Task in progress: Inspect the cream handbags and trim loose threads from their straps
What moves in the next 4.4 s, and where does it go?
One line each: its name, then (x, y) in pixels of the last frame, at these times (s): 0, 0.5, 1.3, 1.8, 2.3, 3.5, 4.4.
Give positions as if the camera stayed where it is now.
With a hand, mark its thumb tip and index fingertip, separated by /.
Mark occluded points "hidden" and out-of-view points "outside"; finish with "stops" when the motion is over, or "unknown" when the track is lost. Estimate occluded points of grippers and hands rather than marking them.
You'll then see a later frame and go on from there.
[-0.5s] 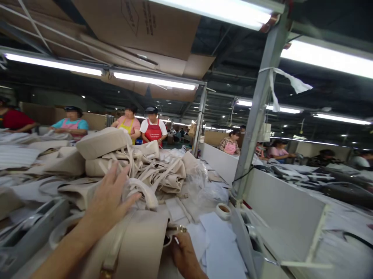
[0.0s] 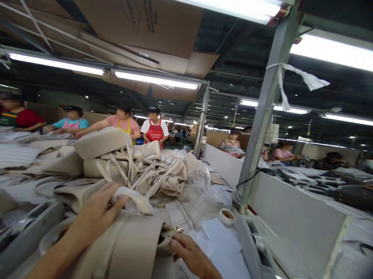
cream handbag with gold clasp: (121, 248) (120, 242) (119, 239) (119, 247) (116, 244) (125, 241) (127, 238)
left hand: (127, 198)/(124, 200) (125, 198)/(128, 201) (124, 193)/(133, 183) (127, 211)/(141, 193) (131, 185)/(130, 188) (125, 226)/(128, 229) (128, 246)/(125, 241)
right hand: (171, 238)/(165, 249) (184, 217)/(187, 218) unknown

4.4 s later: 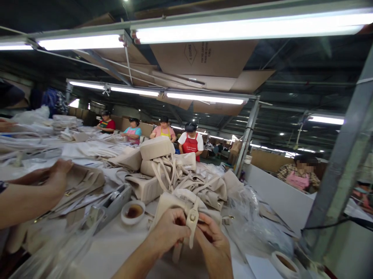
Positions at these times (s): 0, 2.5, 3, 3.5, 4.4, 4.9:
left hand: (188, 233)/(185, 227) (191, 210)/(190, 211) (193, 206)/(192, 204) (188, 204)/(185, 207) (190, 205)/(187, 205) (193, 224)/(188, 226)

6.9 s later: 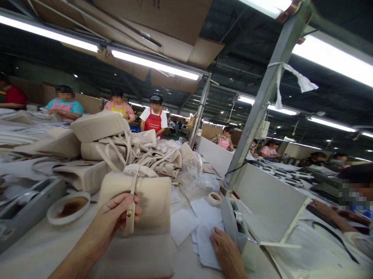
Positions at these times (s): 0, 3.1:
cream handbag with gold clasp: (137, 213) (124, 208)
white wrapping paper sheet: (210, 246) (129, 214)
left hand: (136, 196)/(137, 201) (124, 207)/(111, 220)
right hand: (213, 237)/(209, 234) (128, 189)/(130, 192)

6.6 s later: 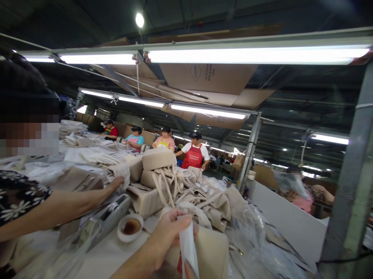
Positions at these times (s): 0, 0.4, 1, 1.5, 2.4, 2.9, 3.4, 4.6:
cream handbag with gold clasp: (197, 250) (190, 252) (184, 260) (190, 272) (187, 267) (189, 266) (188, 252) (185, 249)
white wrapping paper sheet: (188, 246) (172, 259) outside outside (177, 272) (179, 268) (187, 243) (182, 243)
left hand: (191, 214)/(188, 221) (185, 234)/(184, 234) (186, 241)/(176, 248) (191, 250)/(184, 251) (188, 246)/(178, 240) (192, 247)/(180, 236) (190, 242)/(188, 251) (186, 239)/(186, 247)

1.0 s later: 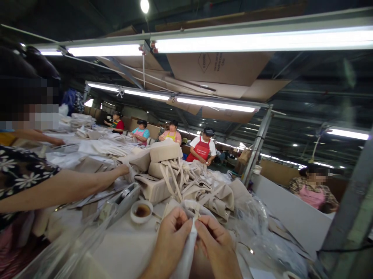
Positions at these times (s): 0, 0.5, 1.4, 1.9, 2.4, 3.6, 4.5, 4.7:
cream handbag with gold clasp: (192, 236) (198, 246) (194, 244) (196, 243) (196, 231) (193, 229) (197, 230) (200, 232)
white wrapping paper sheet: (186, 252) (185, 257) (185, 247) (188, 243) (194, 224) (190, 224) (194, 223) (197, 230)
left hand: (194, 221)/(185, 227) (199, 229)/(192, 230) (195, 227)/(185, 222) (199, 227)/(188, 219) (197, 223)/(195, 231) (193, 221)/(193, 228) (196, 229)/(191, 225) (198, 230)/(189, 227)
right hand: (193, 219)/(191, 229) (194, 223)/(190, 227) outside unknown

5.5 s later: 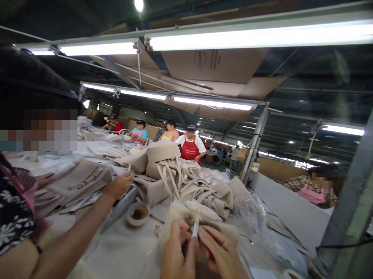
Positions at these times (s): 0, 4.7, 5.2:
cream handbag with gold clasp: (198, 239) (178, 142) hidden
cream handbag with wrapped handle: (212, 197) (212, 197) (202, 192)
left hand: (194, 237)/(188, 233) (176, 183)/(176, 187) unknown
right hand: (200, 228)/(192, 240) (206, 175)/(208, 176) (217, 211)/(212, 202)

